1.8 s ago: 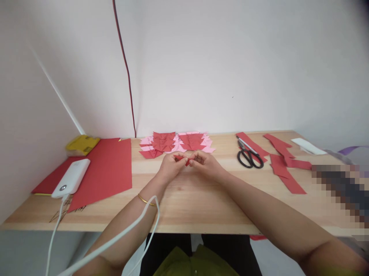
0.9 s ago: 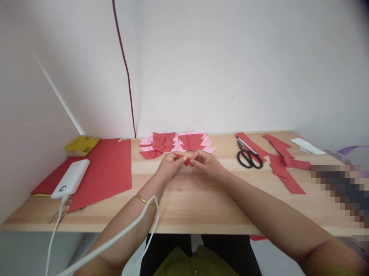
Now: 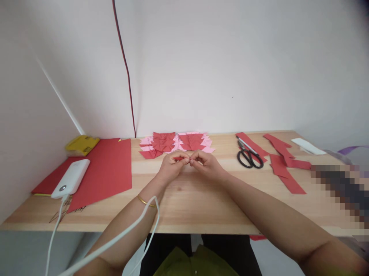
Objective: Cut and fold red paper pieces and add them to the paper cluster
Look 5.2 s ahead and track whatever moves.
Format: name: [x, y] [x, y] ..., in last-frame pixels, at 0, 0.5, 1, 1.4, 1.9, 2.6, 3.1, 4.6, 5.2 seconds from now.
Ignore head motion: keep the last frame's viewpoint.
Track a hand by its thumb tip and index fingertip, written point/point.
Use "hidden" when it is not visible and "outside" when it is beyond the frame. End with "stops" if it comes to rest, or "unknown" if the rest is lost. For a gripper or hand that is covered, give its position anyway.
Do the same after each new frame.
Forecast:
small folded red paper piece: [184, 159] [185, 155] [186, 156] [188, 159] [191, 161] stops
left hand: [189, 160]/[189, 161] [190, 159]/[184, 158] [191, 162]/[190, 162] [191, 159]/[188, 164] [192, 161]/[188, 165] [190, 158]/[190, 163] [190, 157]/[191, 162] [196, 167]/[193, 164] [195, 164]/[194, 165]
right hand: [191, 161]/[193, 163] [192, 157]/[195, 160] [190, 160]/[190, 158] [192, 159]/[194, 160] [191, 160]/[192, 155] [194, 162]/[190, 163] [193, 160]/[193, 161] [195, 159]/[197, 160] [194, 159]/[193, 161]

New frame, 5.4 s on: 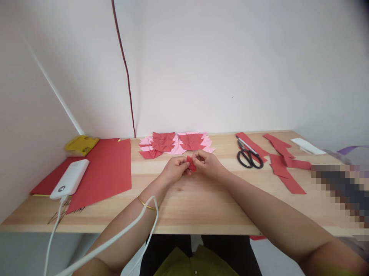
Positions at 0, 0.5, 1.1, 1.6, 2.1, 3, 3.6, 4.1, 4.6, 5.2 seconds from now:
left hand: [194, 163]/[192, 166] [191, 162]/[190, 165] [190, 163]/[189, 165] [189, 162]/[190, 162] [186, 165]/[191, 167] [190, 162]/[189, 166] stops

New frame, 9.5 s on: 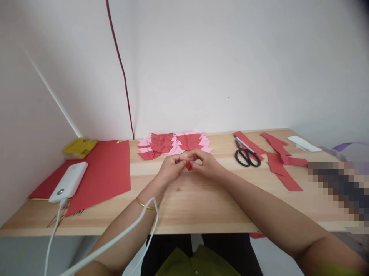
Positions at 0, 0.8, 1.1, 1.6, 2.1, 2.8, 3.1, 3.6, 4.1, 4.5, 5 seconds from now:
right hand: [191, 163]/[188, 161] [191, 163]/[191, 162] [190, 163]/[190, 163] [191, 163]/[191, 165] [191, 164]/[192, 167] [190, 162]/[191, 163] [191, 164]/[193, 166] [189, 161]/[193, 162] [190, 164]/[192, 165] [189, 165]/[193, 167] [192, 154]/[191, 163]

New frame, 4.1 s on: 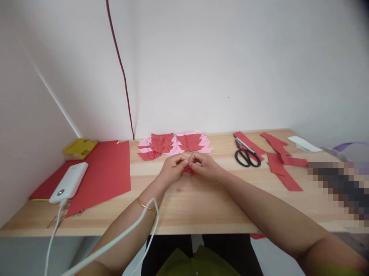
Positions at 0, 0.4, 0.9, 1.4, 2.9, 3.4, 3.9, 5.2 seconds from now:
small folded red paper piece: [189, 169] [190, 170] [189, 163] [190, 166] [186, 157] [186, 160] [185, 162] [190, 160]
left hand: [189, 161]/[188, 165] [189, 163]/[187, 165] [187, 156]/[186, 160] [188, 162]/[189, 164] [183, 156]/[180, 155] [187, 158]/[187, 157] [189, 160]/[189, 160] [186, 160]/[191, 157]
right hand: [190, 165]/[192, 166] [189, 165]/[193, 167] [192, 154]/[192, 163] [190, 160]/[190, 165] [191, 155]/[191, 157] [190, 160]/[190, 162] [189, 161]/[190, 165] [192, 154]/[195, 159]

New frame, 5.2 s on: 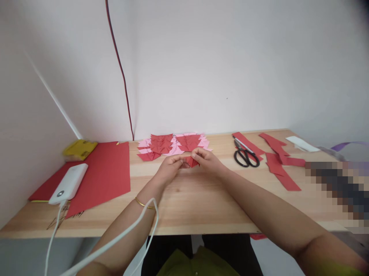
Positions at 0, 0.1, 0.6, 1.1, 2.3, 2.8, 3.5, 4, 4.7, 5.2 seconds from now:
left hand: [186, 161]/[190, 158] [186, 159]/[188, 158] [187, 162]/[187, 156] [188, 162]/[184, 157] [186, 160]/[188, 166] [184, 156]/[184, 162] [189, 163]/[188, 163] [189, 163]/[187, 164] [189, 163]/[187, 163] [190, 163]/[187, 161]
right hand: [192, 155]/[195, 159] [193, 153]/[195, 157] [192, 155]/[190, 155] [190, 158]/[189, 157] [189, 160]/[191, 163] [191, 156]/[190, 161] [190, 158]/[192, 158] [198, 147]/[199, 149] [193, 153]/[195, 155] [188, 161]/[188, 161]

